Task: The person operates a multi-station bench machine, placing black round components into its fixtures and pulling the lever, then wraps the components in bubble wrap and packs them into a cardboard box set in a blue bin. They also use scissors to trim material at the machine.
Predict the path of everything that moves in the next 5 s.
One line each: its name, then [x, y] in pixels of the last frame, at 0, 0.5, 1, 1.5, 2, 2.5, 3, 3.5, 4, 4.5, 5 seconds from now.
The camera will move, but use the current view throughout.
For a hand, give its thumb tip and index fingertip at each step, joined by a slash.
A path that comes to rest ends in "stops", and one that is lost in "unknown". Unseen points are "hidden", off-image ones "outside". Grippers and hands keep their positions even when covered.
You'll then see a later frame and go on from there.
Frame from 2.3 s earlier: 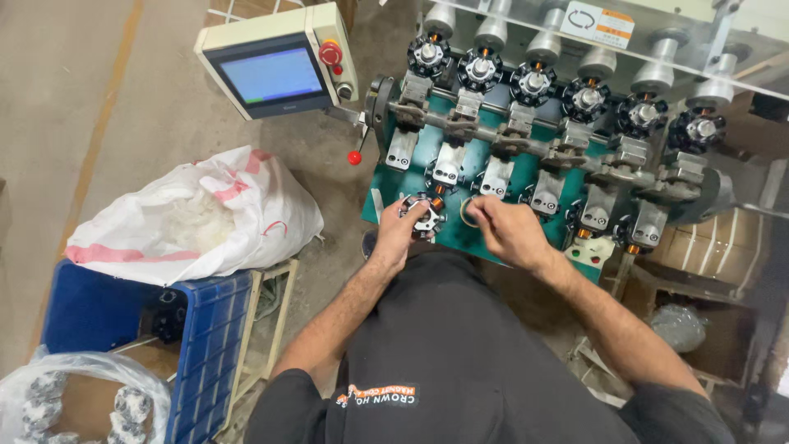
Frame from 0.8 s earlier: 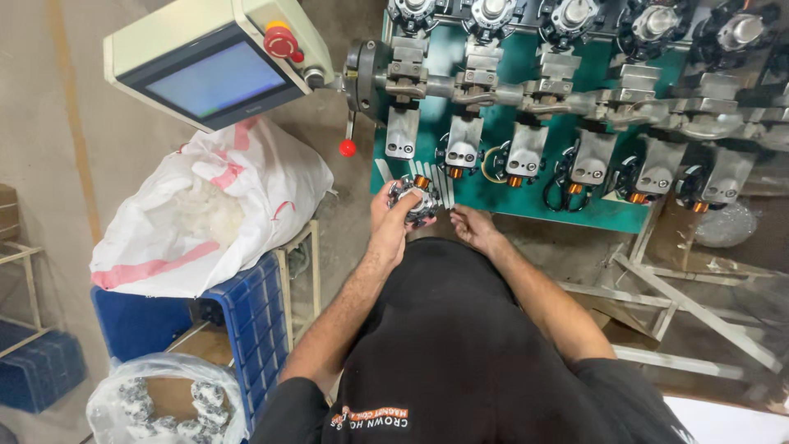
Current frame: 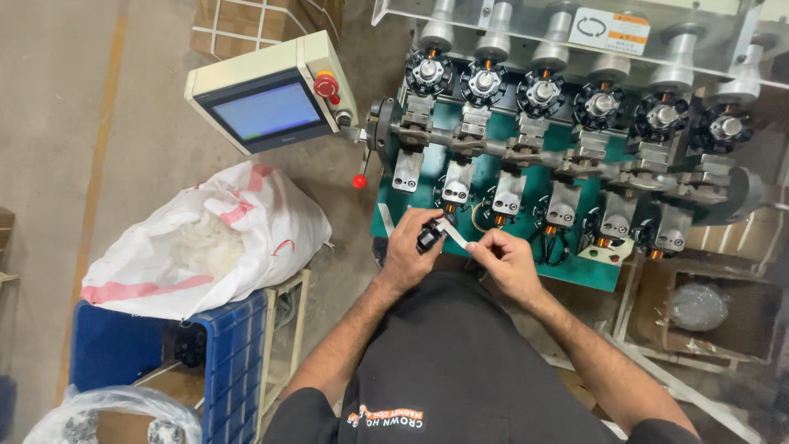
black round stator with copper coil: [430, 236] [473, 242] [477, 240] [445, 267] [450, 221] stops
black round stator with copper coil: [452, 197] [452, 197] [452, 197] [452, 197] [455, 203] [448, 215] [437, 231] [451, 239] [451, 229] [394, 245] [404, 265]
white tape strip: [454, 233] [477, 217] [485, 226] hidden hidden hidden hidden hidden hidden hidden hidden
left hand: [443, 239]/[437, 213] [469, 250]/[478, 224] [476, 245]/[489, 222] [454, 258]/[458, 251] [434, 175]/[452, 179] [444, 181]/[451, 190] [446, 229]/[440, 216] [449, 226]/[449, 215] [457, 225]/[456, 214] [401, 243]/[400, 242] [413, 271]/[408, 240]
right hand: [472, 246]/[480, 255] [496, 225]/[500, 235] [506, 234]/[509, 228] [457, 259]/[463, 256] [481, 208]/[461, 209] [465, 192]/[439, 209] [471, 235]/[466, 236] [477, 237]/[474, 231] [453, 257]/[454, 252] [435, 246]/[434, 252] [437, 234]/[437, 242]

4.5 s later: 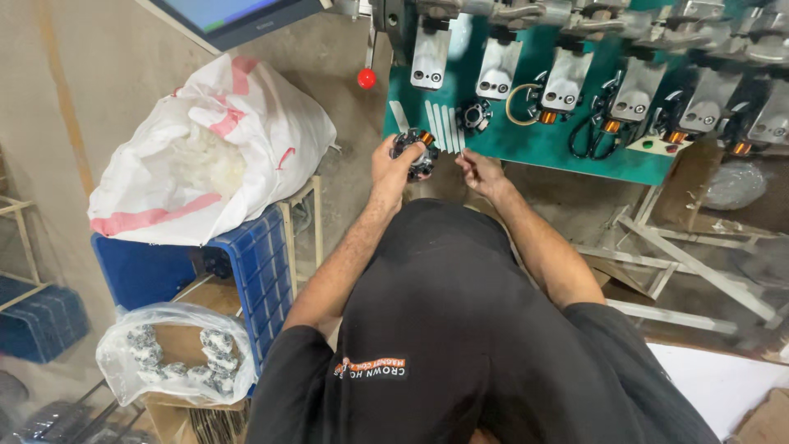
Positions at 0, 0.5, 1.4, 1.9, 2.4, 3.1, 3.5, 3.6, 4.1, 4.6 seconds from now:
black round stator with copper coil: [415, 150] [429, 176] [489, 179] [481, 117] [485, 106] stops
black round stator with copper coil: [551, 105] [551, 105] [551, 105] [551, 105] [551, 105] [518, 129] [467, 123] [472, 127] [481, 136] [468, 138]
white tape strip: [461, 137] [450, 139] [499, 183] hidden hidden hidden hidden hidden hidden hidden
left hand: [422, 145]/[420, 144] [437, 178]/[431, 142] [483, 186]/[497, 134] [469, 95]/[472, 93] [510, 81]/[519, 82] [535, 122]/[527, 98] [482, 116]/[472, 98] [482, 118]/[472, 99] [479, 133]/[477, 106] [468, 118]/[469, 104]
right hand: [458, 142]/[457, 149] [464, 131]/[464, 140] [499, 189]/[508, 165] [483, 116]/[492, 106] [576, 99]/[539, 107] [538, 89]/[515, 111] [504, 137]/[502, 136] [507, 142]/[508, 138] [507, 135]/[503, 123] [511, 134]/[499, 122]

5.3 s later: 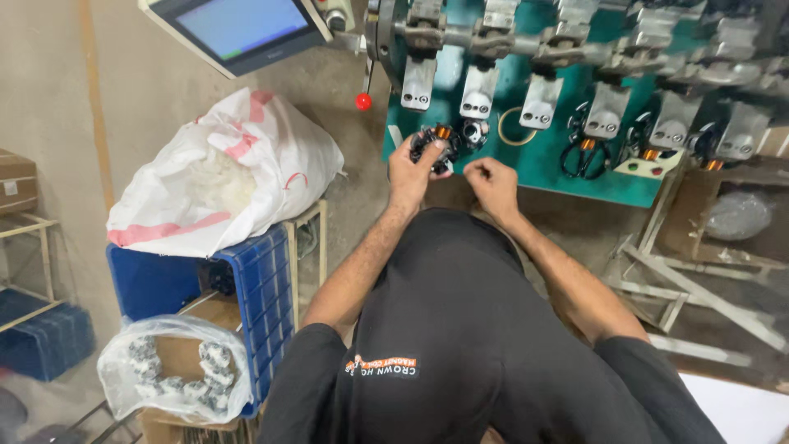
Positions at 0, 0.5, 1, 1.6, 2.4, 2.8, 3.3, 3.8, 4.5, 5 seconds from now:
black round stator with copper coil: hidden hidden hidden hidden hidden [493, 152] [665, 334] outside outside hidden
black round stator with copper coil: [472, 131] [472, 131] [472, 131] [472, 131] [484, 140] [490, 145] [658, 333] outside outside hidden
black round stator with copper coil: [435, 147] [397, 181] [415, 176] [483, 206] [476, 130] [501, 137] [683, 344] outside outside hidden
black round stator with copper coil: [593, 132] [593, 132] [593, 132] [593, 132] [593, 132] [593, 132] [593, 132] [593, 132] [593, 127] [540, 155]
white tape strip: hidden [446, 148] [455, 167] [478, 188] hidden hidden hidden hidden hidden hidden
left hand: [440, 145]/[439, 138] [412, 181]/[409, 169] [443, 176]/[442, 151] [475, 203]/[488, 140] [484, 126]/[469, 100] [488, 136]/[477, 118] [517, 124]/[524, 115] [541, 87]/[553, 100] [605, 77]/[616, 68] [552, 160]/[548, 137]
right hand: [464, 167]/[465, 168] [444, 154]/[443, 158] [472, 175]/[479, 180] [494, 202]/[494, 178] [485, 138]/[489, 134] [483, 134]/[484, 144] [640, 314]/[628, 306] outside [601, 141]/[567, 144] [563, 128]/[544, 135]

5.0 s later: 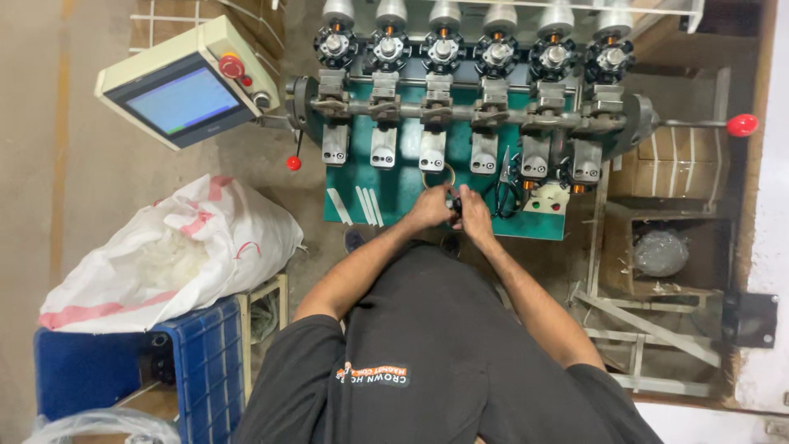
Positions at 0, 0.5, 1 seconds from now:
black round stator with copper coil: [454, 203] [421, 216] [403, 205]
left hand: [463, 205]/[457, 188] [424, 208]/[429, 208] [384, 182]/[409, 190]
right hand: [465, 179]/[455, 188] [437, 207]/[433, 205] [411, 187]/[412, 184]

